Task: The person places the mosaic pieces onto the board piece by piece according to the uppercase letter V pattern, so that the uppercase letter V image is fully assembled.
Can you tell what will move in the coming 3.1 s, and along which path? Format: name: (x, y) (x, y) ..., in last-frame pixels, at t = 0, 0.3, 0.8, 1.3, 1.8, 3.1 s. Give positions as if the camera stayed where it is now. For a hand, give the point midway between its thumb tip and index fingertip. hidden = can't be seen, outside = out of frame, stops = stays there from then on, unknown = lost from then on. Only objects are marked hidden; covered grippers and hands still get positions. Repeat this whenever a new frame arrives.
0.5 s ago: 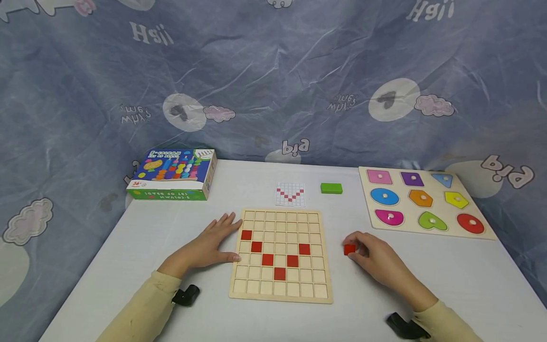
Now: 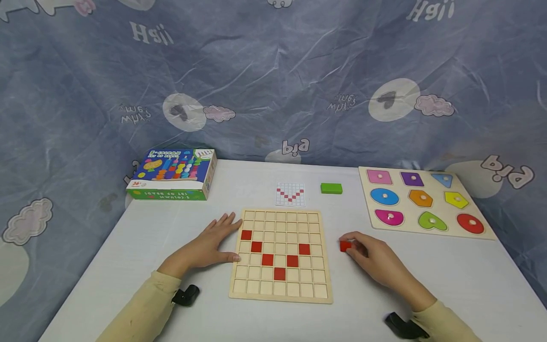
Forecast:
red square mosaic tile: (345, 246) (341, 243) (330, 241) (320, 238) (316, 238) (315, 238)
right hand: (350, 247) (348, 245) (339, 241) (329, 237) (325, 239) (322, 239)

